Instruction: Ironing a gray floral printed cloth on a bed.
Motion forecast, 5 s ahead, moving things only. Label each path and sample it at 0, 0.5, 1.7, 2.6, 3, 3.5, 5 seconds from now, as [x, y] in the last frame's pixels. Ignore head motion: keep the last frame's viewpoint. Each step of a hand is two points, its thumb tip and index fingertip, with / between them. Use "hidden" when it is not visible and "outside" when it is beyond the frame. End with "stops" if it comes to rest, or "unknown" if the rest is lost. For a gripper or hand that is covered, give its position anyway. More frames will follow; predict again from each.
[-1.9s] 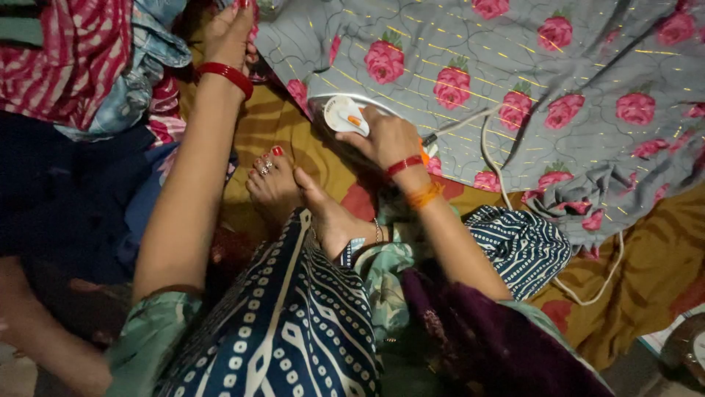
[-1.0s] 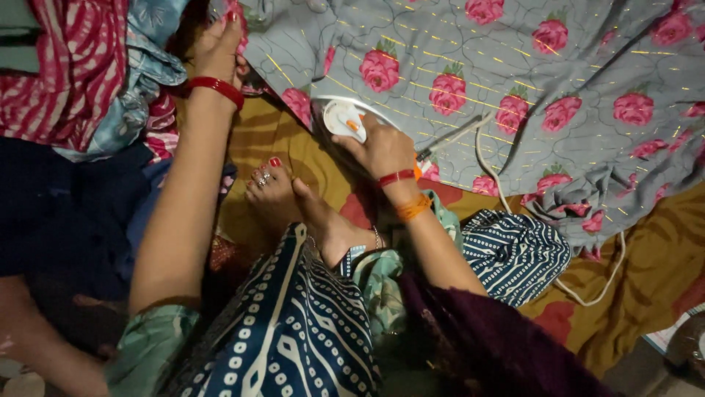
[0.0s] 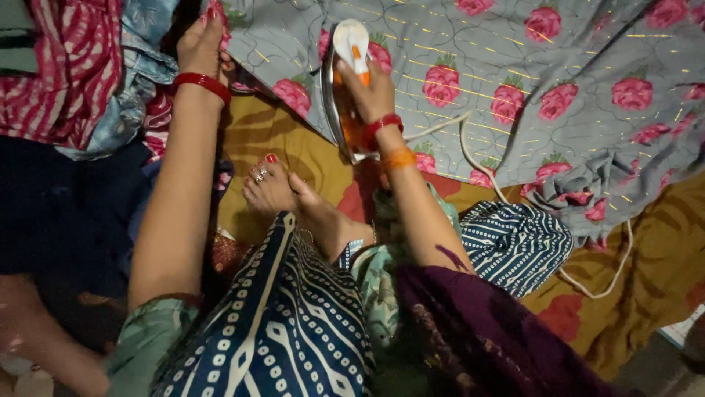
orange and white electric iron: [355, 94] [355, 111] [408, 106] [432, 115] [456, 123] [463, 111] [491, 129]
left hand: [213, 12]/[222, 19] [215, 35]/[216, 28] [327, 135]/[328, 86] [354, 137]/[368, 106] [462, 153]/[464, 112] [457, 125]/[470, 79] [500, 141]/[511, 104]
right hand: [343, 67]/[360, 75] [356, 97]/[360, 99] [412, 86]/[421, 87] [437, 106]/[437, 105] [532, 112]/[540, 102] [532, 105]/[552, 78] [550, 97]/[554, 92]

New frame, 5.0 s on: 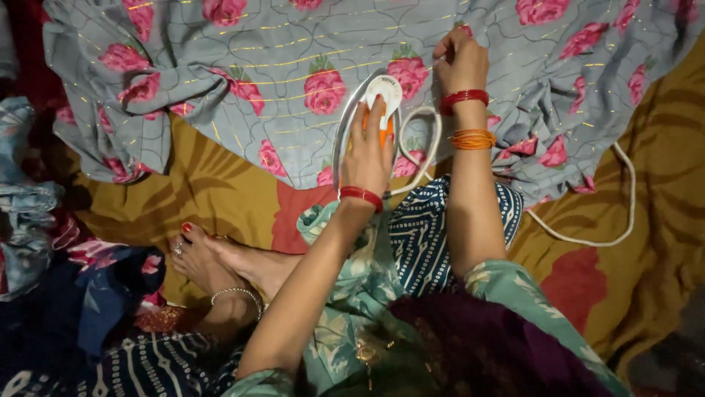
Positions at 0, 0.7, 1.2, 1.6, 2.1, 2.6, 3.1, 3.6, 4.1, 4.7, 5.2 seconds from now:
orange and white electric iron: [369, 132] [383, 132] [394, 107] [389, 128] [383, 124] [388, 106] [377, 128] [382, 89] [372, 108] [366, 120] [364, 103]
gray cloth with pink roses: [366, 68] [365, 67] [362, 61] [368, 67] [364, 63] [364, 61] [368, 66] [358, 58] [357, 58] [380, 55] [391, 60]
left hand: [387, 139]/[376, 100] [409, 140]/[398, 100] [419, 108]/[413, 63] [415, 135]/[408, 97] [405, 126]/[395, 84] [409, 106]/[402, 60] [397, 134]/[390, 92] [405, 83]/[395, 38] [396, 114]/[385, 67] [383, 122]/[369, 80] [381, 100]/[365, 56]
right hand: [442, 59]/[443, 52] [446, 53]/[448, 51] [446, 57]/[446, 52] [451, 55]/[453, 53] [448, 60]/[449, 57] [456, 60]/[453, 57] [453, 61]/[452, 59] [454, 60]/[454, 59] [460, 54]/[460, 53] stops

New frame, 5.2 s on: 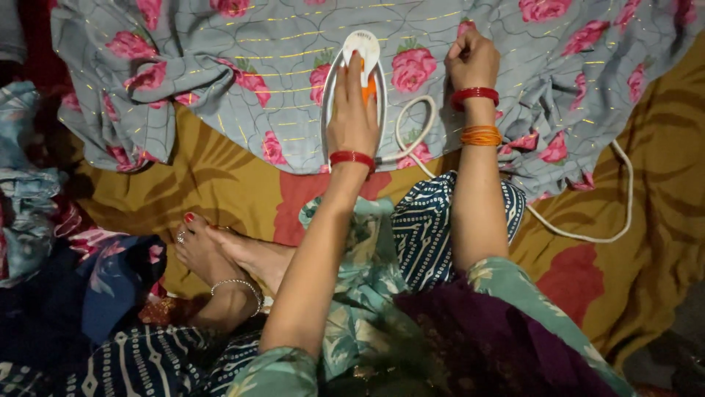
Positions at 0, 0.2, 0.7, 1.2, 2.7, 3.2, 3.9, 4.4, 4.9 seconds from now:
orange and white electric iron: [355, 101] [351, 123] [349, 99] [343, 116] [326, 122] [321, 68] [317, 78] [315, 108] [314, 82]
gray cloth with pink roses: [386, 60] [377, 66] [381, 63] [374, 68] [372, 68] [376, 61] stops
left hand: [371, 99]/[354, 55] [366, 127]/[348, 85] [365, 95]/[344, 52] [359, 117]/[336, 76] [337, 121]/[313, 83] [329, 65]/[304, 20] [325, 73]/[297, 32] [321, 109]/[293, 72] [322, 77]/[290, 37]

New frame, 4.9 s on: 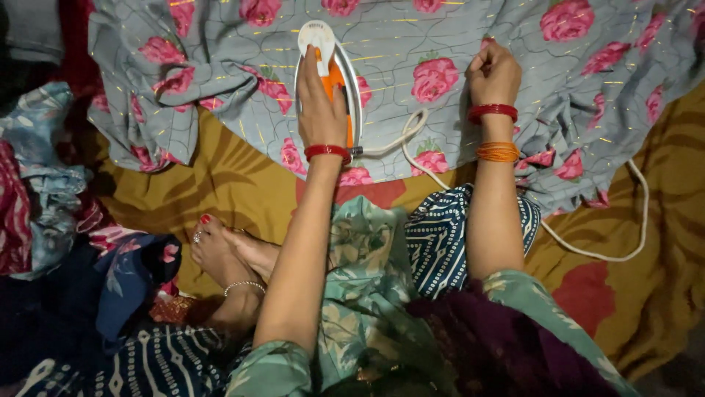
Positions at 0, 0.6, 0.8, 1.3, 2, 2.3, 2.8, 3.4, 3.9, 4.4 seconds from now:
orange and white electric iron: [328, 90] [332, 96] [333, 86] [341, 116] [349, 125] [353, 106] [360, 124] [367, 102] [381, 101] [389, 121]
gray cloth with pink roses: [390, 71] [395, 71] [395, 70] [395, 72] [397, 73] [398, 72] [395, 76] [399, 70] [412, 70] [398, 62]
left hand: [337, 86]/[308, 46] [341, 94]/[314, 54] [339, 81]/[311, 42] [352, 114]/[321, 81] [364, 123]/[335, 90] [365, 103]/[339, 65] [375, 122]/[349, 87] [383, 102]/[360, 62] [400, 100]/[382, 59] [406, 129]/[391, 88]

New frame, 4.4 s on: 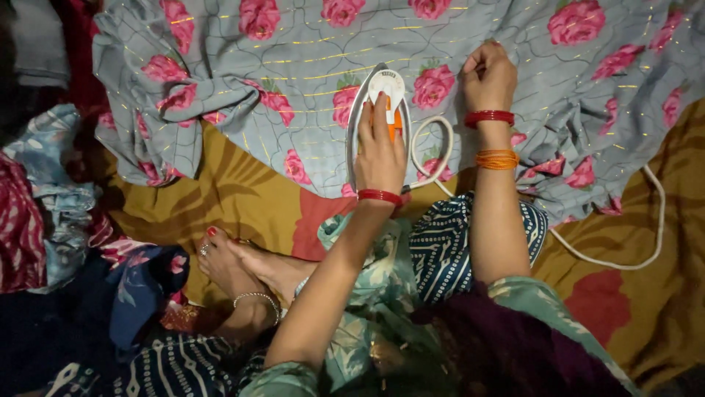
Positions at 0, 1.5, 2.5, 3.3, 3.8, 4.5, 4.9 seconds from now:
orange and white electric iron: [380, 128] [395, 109] [367, 130] [317, 10] outside outside outside
gray cloth with pink roses: [392, 66] [368, 33] stops
left hand: [396, 136]/[380, 96] [341, 128]/[330, 102] [158, 182]/[172, 149] [245, 29]/outside [240, 2]/outside [242, 7]/outside [237, 15]/outside
right hand: [473, 66]/[472, 67] [477, 41]/[485, 53] [353, 132]/[366, 110] [304, 5]/outside outside outside outside

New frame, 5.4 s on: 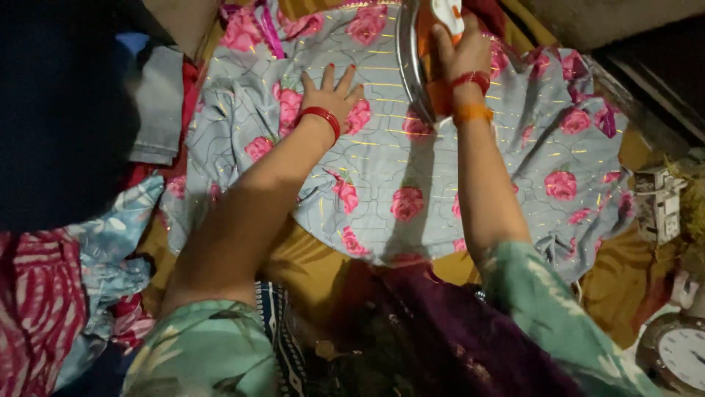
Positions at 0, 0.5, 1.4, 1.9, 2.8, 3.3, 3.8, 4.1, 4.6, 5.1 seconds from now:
orange and white electric iron: [434, 55] [435, 90] [483, 90] [491, 131] [471, 136] [461, 93] [439, 80] [432, 83] [411, 79] [392, 98]
left hand: [345, 130]/[360, 85] [366, 132]/[376, 80] [361, 106]/[371, 82] [336, 127]/[376, 84] [362, 111]/[378, 89] [356, 123]/[372, 87] [343, 76]/[317, 48] [354, 103]/[355, 55] [351, 111]/[350, 67] [337, 113]/[344, 80]
right hand: [434, 23]/[458, 19] [438, 68]/[462, 67] [491, 61]/[515, 60] [499, 109]/[519, 107] [474, 118]/[494, 115] [463, 70]/[482, 64] [439, 49]/[463, 44] [433, 55]/[452, 42] [409, 45]/[435, 43] [387, 80]/[409, 70]

